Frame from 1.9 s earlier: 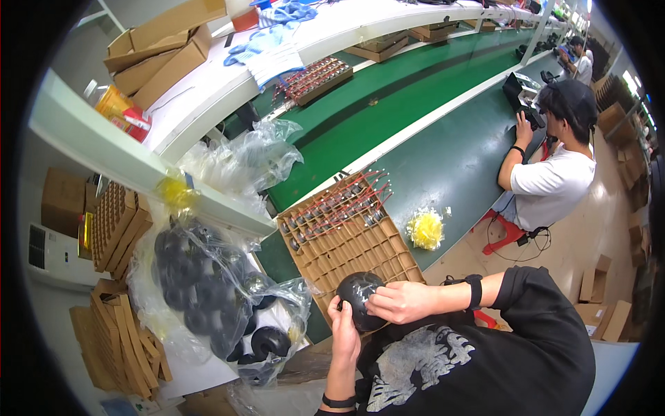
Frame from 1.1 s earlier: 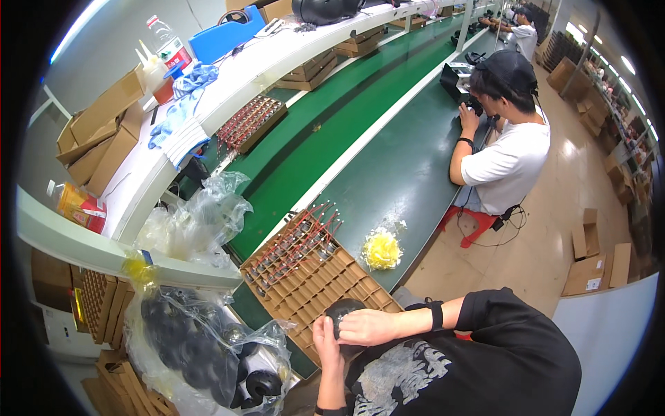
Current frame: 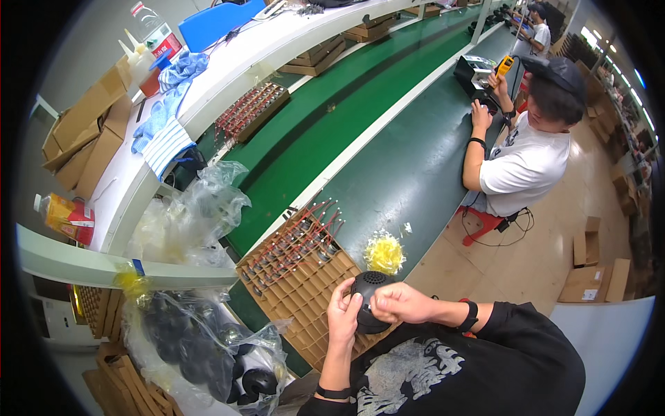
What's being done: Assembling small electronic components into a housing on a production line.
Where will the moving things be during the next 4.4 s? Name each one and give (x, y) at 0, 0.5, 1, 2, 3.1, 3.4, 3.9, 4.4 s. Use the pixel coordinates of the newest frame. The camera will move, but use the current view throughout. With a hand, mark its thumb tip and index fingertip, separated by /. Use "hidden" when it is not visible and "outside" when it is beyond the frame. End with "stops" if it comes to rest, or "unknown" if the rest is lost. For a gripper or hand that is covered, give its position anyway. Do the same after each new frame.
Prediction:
black housing shell with grille: (372, 300) (310, 331) (320, 345) (328, 344) (359, 216) (332, 300) (337, 307) (337, 307)
black curved housing cover: hidden hidden hidden hidden (347, 346) (310, 352) (313, 342) (296, 320)
yellowish protective film: hidden hidden hidden hidden hidden hidden (325, 328) (383, 247)
left hand: (360, 295)/(352, 280) (306, 332)/(290, 319) (317, 344)/(302, 334) (318, 353)/(304, 336) (294, 349)/(312, 352) (268, 350)/(282, 350) (271, 339)/(288, 336) (262, 325)/(275, 323)
right hand: (379, 299)/(388, 310) (410, 228)/(419, 232) (392, 241)/(391, 240) (373, 235)/(367, 223) (363, 210)/(361, 202) (343, 311)/(326, 281) (337, 309)/(332, 306) (384, 254)/(389, 242)

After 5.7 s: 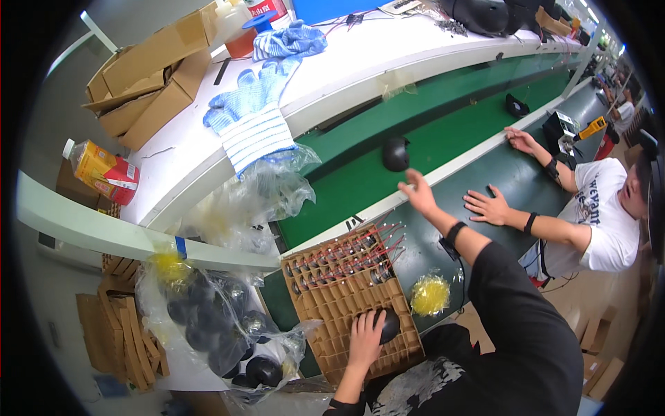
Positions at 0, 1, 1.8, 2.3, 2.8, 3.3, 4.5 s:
black housing shell with grille: (383, 324) (332, 367) (331, 371) (329, 374) (314, 402) outside (326, 397)
small wired speaker: (377, 278) hidden hidden (365, 330) (356, 378) (365, 327) (336, 394)
left hand: (380, 341)/(381, 312) (310, 364)/(331, 354) (382, 304)/(406, 304) (303, 361)/(337, 347) (281, 386)/(325, 356) outside/(300, 402) (297, 382)/(321, 356)
right hand: (399, 188)/(409, 177) (375, 272)/(376, 270) (356, 331)/(359, 321) (370, 334)/(368, 329) (365, 388)/(352, 379) (371, 332)/(369, 317) (349, 406)/(334, 396)

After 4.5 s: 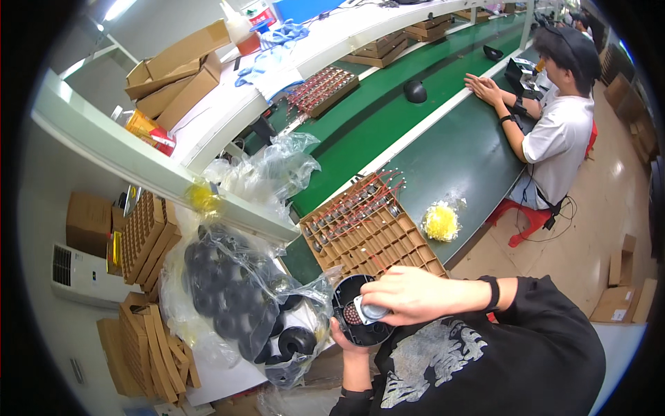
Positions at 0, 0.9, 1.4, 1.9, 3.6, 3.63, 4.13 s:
black housing shell with grille: (361, 310) (374, 308) (383, 293) (419, 236) (434, 153) stops
small wired speaker: (371, 308) (369, 311) (379, 300) (413, 245) hidden hidden hidden
black housing shell with grille: (296, 343) (296, 343) (296, 343) (296, 343) (289, 345) (289, 347) (282, 363)
left hand: (330, 319)/(350, 291) (343, 312)/(367, 288) (352, 296)/(381, 276) (371, 264)/(397, 256) (291, 360)/(281, 361) (291, 361)/(281, 362) (267, 382)/(267, 368)
right hand: (387, 317)/(368, 301) (384, 325)/(374, 307) (386, 285)/(379, 263) (430, 224)/(427, 224) (340, 340)/(318, 321) (336, 344)/(312, 323) (338, 343)/(335, 342)

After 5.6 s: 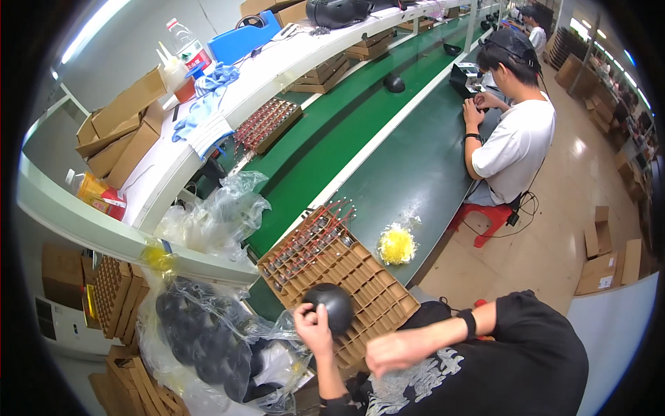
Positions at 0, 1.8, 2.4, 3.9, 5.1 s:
black housing shell with grille: (328, 309) (360, 330) (373, 315) (358, 318) (361, 288)
left hand: (318, 307)/(308, 306) (327, 341)/(331, 318) (341, 313)/(345, 302) (309, 309)/(337, 297) (282, 324)/(295, 321)
right hand: (379, 375)/(379, 368) (360, 294)/(370, 295) (371, 282)/(378, 288) (372, 322)/(334, 289) (361, 279)/(358, 282)

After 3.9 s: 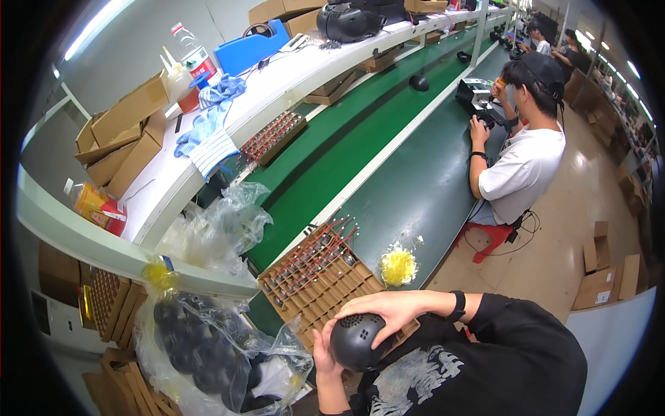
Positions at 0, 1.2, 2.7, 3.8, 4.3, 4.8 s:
black housing shell with grille: (359, 340) (362, 307) (372, 316) (352, 353) (334, 362) (334, 366)
black curved housing cover: hidden (318, 327) (343, 159) stops
left hand: (311, 329)/(338, 317) (282, 341)/(296, 339) (323, 340)/(326, 336) (329, 358)/(357, 339) (311, 373)/(331, 346) (311, 377)/(330, 351)
right hand: (374, 345)/(337, 313) (362, 298)/(359, 300) (350, 167)/(355, 168) (349, 323)/(333, 308) (354, 257)/(355, 254) (353, 264)/(354, 260)

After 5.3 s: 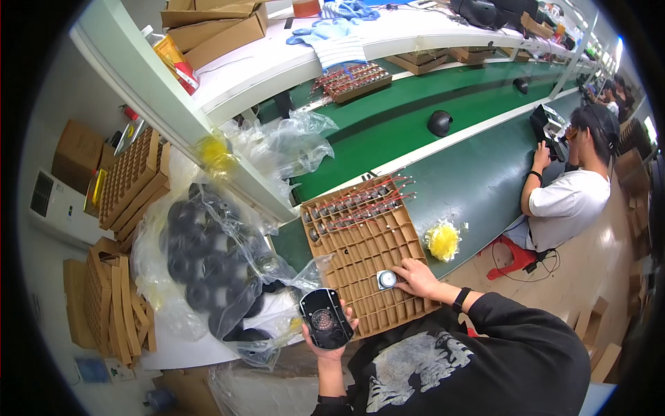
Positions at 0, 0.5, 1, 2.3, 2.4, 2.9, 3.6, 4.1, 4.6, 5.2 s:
black housing shell with grille: (325, 318) (346, 312) (373, 304) (420, 284) (423, 256) (473, 168) (476, 172) (476, 172) (476, 172) hidden
small wired speaker: (387, 279) (390, 276) (363, 309) (399, 291) (400, 270) (477, 172) hidden hidden hidden hidden
round black housing: hidden hidden hidden hidden hidden (248, 335) (252, 333) (266, 339) (270, 336) (273, 319)
left hand: (302, 324)/(331, 300) (320, 316)/(349, 289) (335, 303)/(363, 287) (376, 281)/(404, 278) (363, 279)/(383, 272) (265, 330)/(256, 328) (262, 335)/(238, 339) (286, 348)/(250, 343) (289, 348)/(264, 334) (258, 341)/(254, 338)
right hand: (396, 285)/(393, 271) (397, 288)/(393, 264) (376, 321)/(371, 306) (411, 265)/(407, 260) (419, 246)/(412, 241) (486, 183)/(484, 185) (489, 189)/(490, 185) (327, 351)/(302, 330) (274, 345)/(273, 317) (290, 335)/(292, 289)

